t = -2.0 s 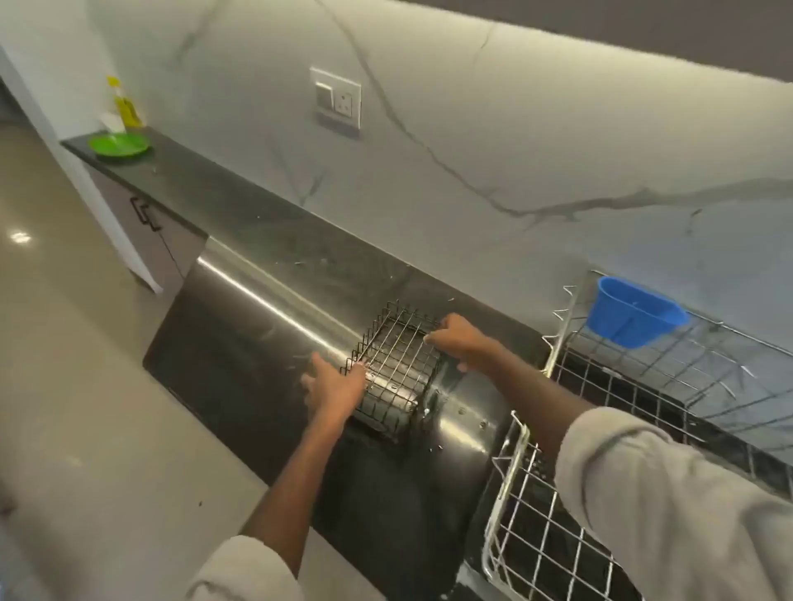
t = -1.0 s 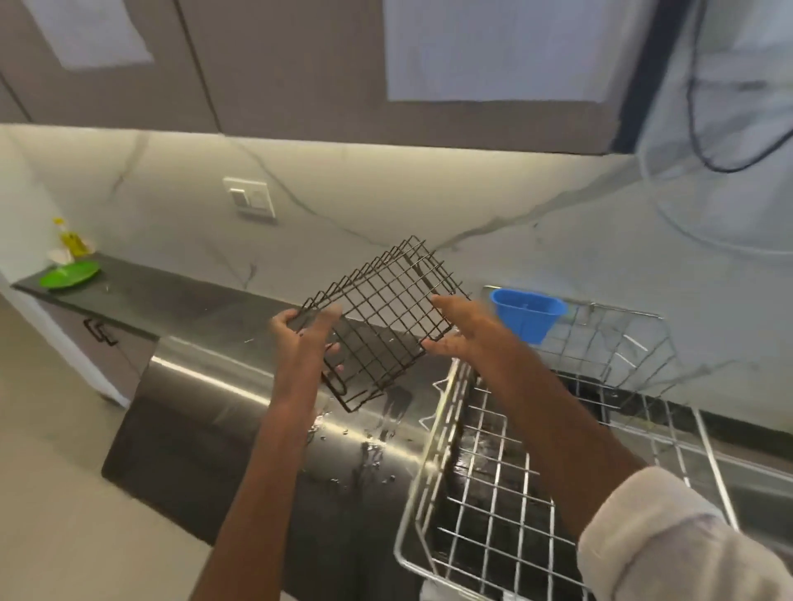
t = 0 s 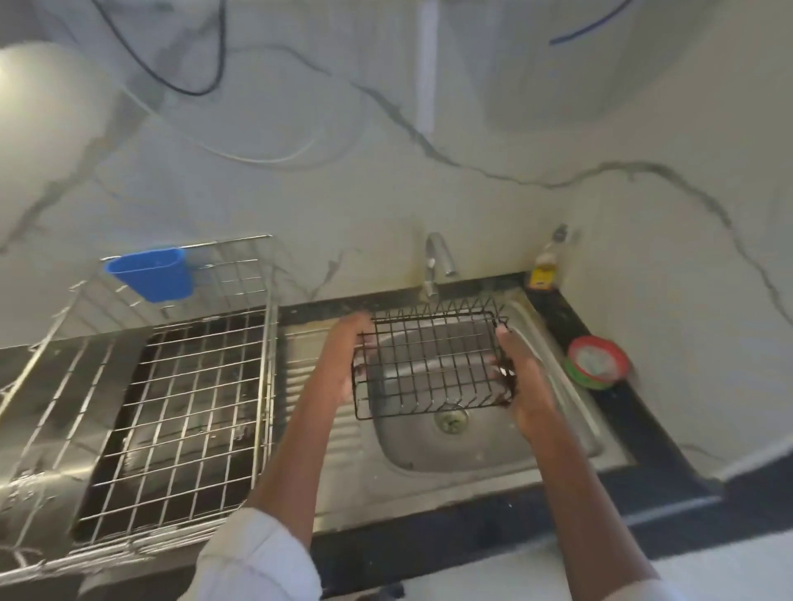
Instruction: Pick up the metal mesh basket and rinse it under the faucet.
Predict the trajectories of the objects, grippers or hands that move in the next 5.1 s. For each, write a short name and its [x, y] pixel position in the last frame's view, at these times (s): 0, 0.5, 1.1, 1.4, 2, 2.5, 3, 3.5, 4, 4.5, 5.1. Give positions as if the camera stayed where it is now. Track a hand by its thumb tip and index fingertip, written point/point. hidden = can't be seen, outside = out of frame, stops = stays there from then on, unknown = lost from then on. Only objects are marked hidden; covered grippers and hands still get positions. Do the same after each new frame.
black wire mesh basket: [432, 361] [464, 341] [471, 361] [460, 366] [460, 347] [467, 340] [439, 328] [424, 327] [455, 324] [468, 334] [440, 330]
left hand: [373, 320]/[377, 320] [409, 318]/[413, 339] [463, 347]/[434, 328] [467, 360]/[453, 316] [431, 285]/[428, 293] [412, 303]/[424, 315] [416, 311]/[410, 308] [408, 313]/[398, 314] [426, 299]/[427, 301] [440, 292]/[439, 292] [449, 355]/[415, 331]
right hand: [498, 330]/[492, 342] [521, 336]/[521, 343] [504, 350]/[496, 316] [479, 375]/[466, 319] [476, 353]/[481, 314] [483, 347]/[487, 310] [460, 338]/[455, 290] [444, 319]/[436, 282] [480, 298]/[473, 284] [492, 306]/[485, 307] [440, 320]/[437, 318]

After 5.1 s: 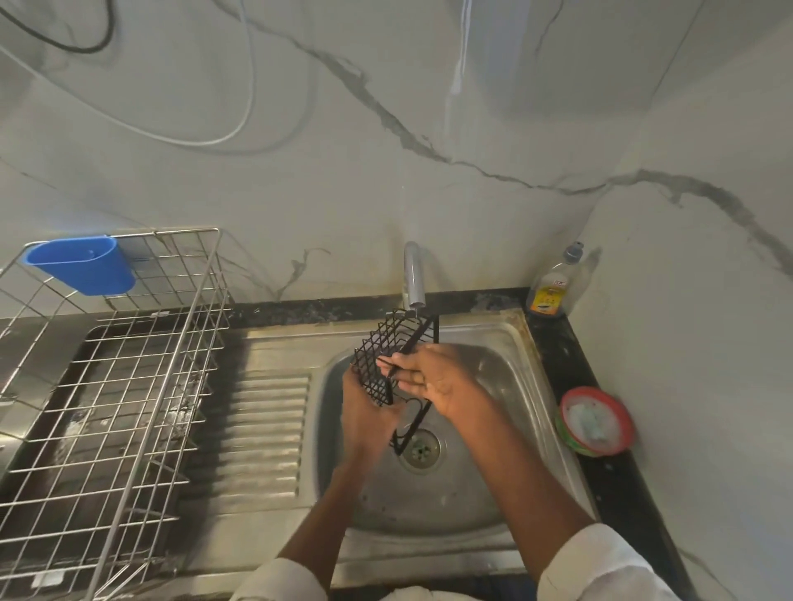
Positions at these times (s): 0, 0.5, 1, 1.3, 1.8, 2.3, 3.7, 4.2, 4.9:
black wire mesh basket: [396, 372] [377, 374] [414, 375] [398, 374] [456, 367] [443, 364] [411, 376] [444, 376] [462, 374]
left hand: [407, 400]/[372, 364] [379, 396]/[348, 367] [382, 367]/[380, 344] [364, 361]/[367, 343] [419, 340]/[422, 341] [403, 356]/[406, 313] [377, 365]/[386, 332] [402, 353]/[411, 339] [405, 386]/[399, 379]
right hand: [397, 360]/[396, 356] [415, 345]/[403, 321] [449, 360]/[453, 320] [434, 370]/[431, 316] [477, 368]/[497, 314] [471, 377]/[482, 321] [444, 392]/[445, 337] [444, 384]/[481, 360] [483, 406]/[509, 348]

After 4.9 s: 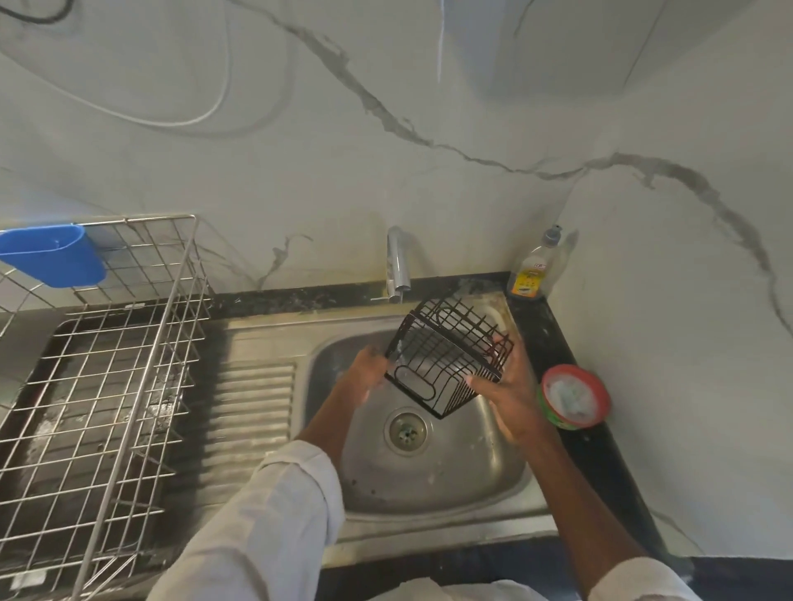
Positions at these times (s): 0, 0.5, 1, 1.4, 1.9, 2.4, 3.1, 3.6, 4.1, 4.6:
black wire mesh basket: [447, 356] [450, 330] [402, 337] [411, 365] [401, 362] [378, 349] [367, 339] [406, 352] [376, 386] [406, 384]
left hand: [391, 371]/[385, 364] [384, 362]/[393, 344] [334, 367]/[339, 361] [349, 393]/[363, 397] [365, 357]/[356, 338] [345, 379]/[335, 343] [348, 376]/[325, 331] [359, 370]/[368, 325] [342, 415]/[325, 354] [348, 345]/[359, 360]
right hand: [469, 386]/[493, 329] [477, 346]/[495, 310] [436, 347]/[445, 324] [456, 372]/[454, 327] [433, 344]/[425, 310] [408, 331]/[397, 296] [402, 335]/[384, 304] [460, 331]/[459, 341] [399, 351]/[397, 364] [426, 360]/[430, 345]

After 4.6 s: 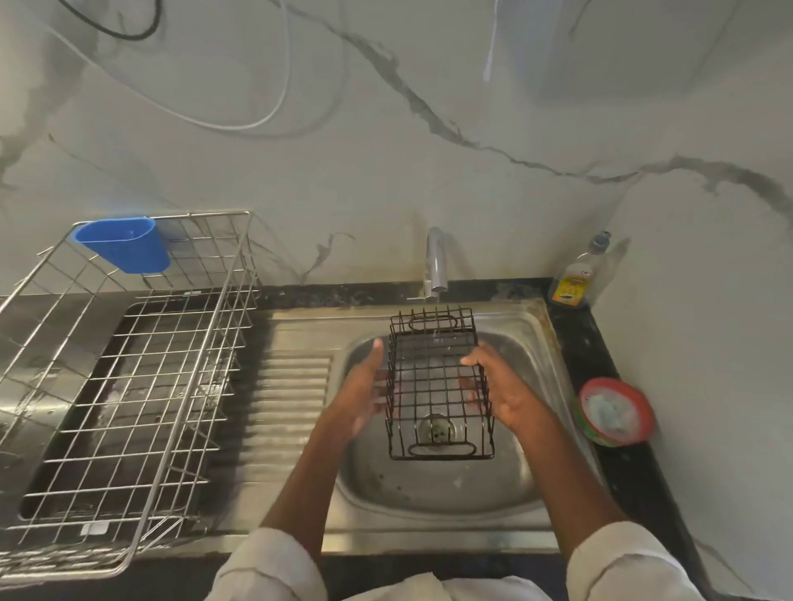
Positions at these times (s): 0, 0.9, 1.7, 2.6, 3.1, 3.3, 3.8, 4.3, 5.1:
black wire mesh basket: [437, 384] [470, 363] [410, 357] [414, 364] [424, 357] [446, 351] [411, 346] [396, 336] [440, 352]
left hand: [383, 342]/[393, 357] [422, 298]/[446, 318] [401, 375]/[367, 347] [411, 361]/[412, 349] [398, 323]/[409, 320] [421, 319]/[430, 314] [378, 323]/[381, 339] [385, 369]/[361, 327] [404, 343]/[412, 311]
right hand: [459, 362]/[464, 347] [476, 383]/[519, 319] [440, 356]/[437, 314] [434, 318]/[429, 336] [450, 341]/[446, 334] [458, 382]/[464, 336] [436, 335]/[439, 309] [418, 323]/[416, 311] [472, 368]/[479, 320]

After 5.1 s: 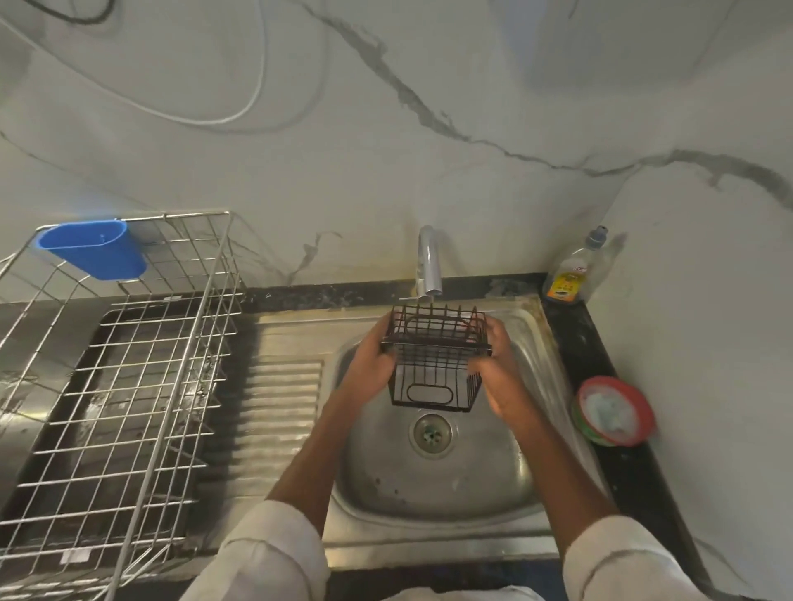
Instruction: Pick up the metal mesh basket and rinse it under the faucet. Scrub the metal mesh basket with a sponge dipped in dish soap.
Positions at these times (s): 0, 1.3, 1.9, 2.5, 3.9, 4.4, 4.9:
black wire mesh basket: [435, 356] [470, 388] [454, 388] [443, 395] [475, 388] [515, 403] [512, 414]
soapy green sponge: [610, 411] [610, 411] [610, 411] [610, 411] [610, 411] [591, 403] [587, 398]
left hand: [398, 347]/[405, 314] [421, 283]/[430, 286] [382, 377]/[418, 415] [368, 397]/[373, 392] [405, 360]/[428, 346] [509, 374]/[517, 355] [502, 384]/[510, 365]
right hand: [468, 371]/[474, 321] [496, 407]/[507, 365] [500, 372]/[492, 348] [497, 379]/[500, 379] [574, 406]/[571, 385] [590, 408]/[599, 394] [588, 400]/[601, 390]

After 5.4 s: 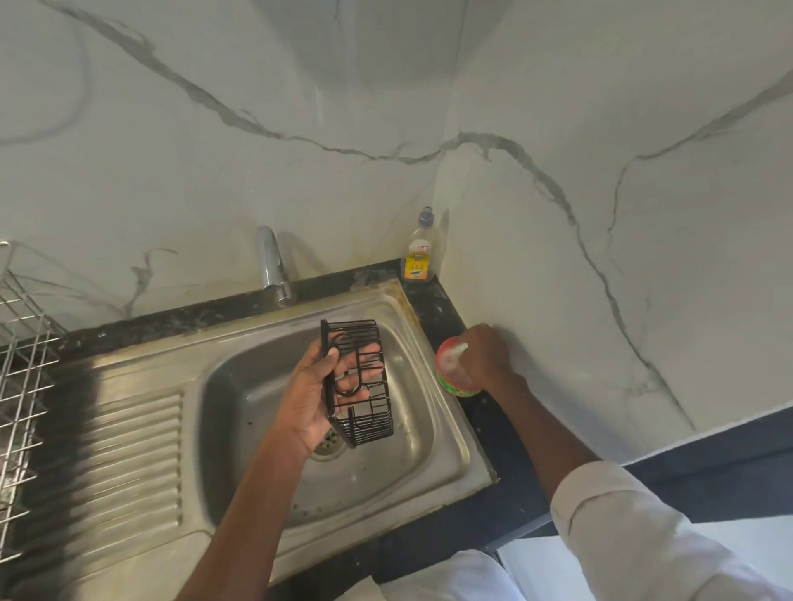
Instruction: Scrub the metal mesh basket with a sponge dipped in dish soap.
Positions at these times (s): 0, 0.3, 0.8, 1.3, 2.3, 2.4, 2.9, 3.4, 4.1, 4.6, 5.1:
black wire mesh basket: [357, 380] [354, 383] [347, 381] [335, 389] [313, 384] [314, 382] [312, 377] [319, 380] [304, 385] [299, 383] [295, 381]
soapy green sponge: [456, 354] [467, 336] [462, 352] [425, 343] [320, 340] [317, 329] [313, 325] [324, 332] [328, 366] [287, 331] [290, 323]
left hand: [343, 349]/[352, 335] [339, 347]/[352, 336] [318, 334]/[356, 343] [282, 347]/[343, 354] [309, 353]/[333, 359] [307, 353]/[332, 359] [290, 348]/[328, 349] [275, 340]/[335, 345] [267, 341]/[324, 349] [282, 346]/[316, 351] [274, 347]/[314, 350]
right hand: [463, 352]/[465, 338] [464, 340]/[461, 333] [464, 354]/[460, 338] [425, 342]/[428, 327] [317, 345]/[306, 335] [313, 337]/[302, 326] [306, 327]/[298, 317] [318, 330]/[312, 318] [329, 361]/[322, 351] [285, 338]/[276, 324] [290, 321]/[286, 309]

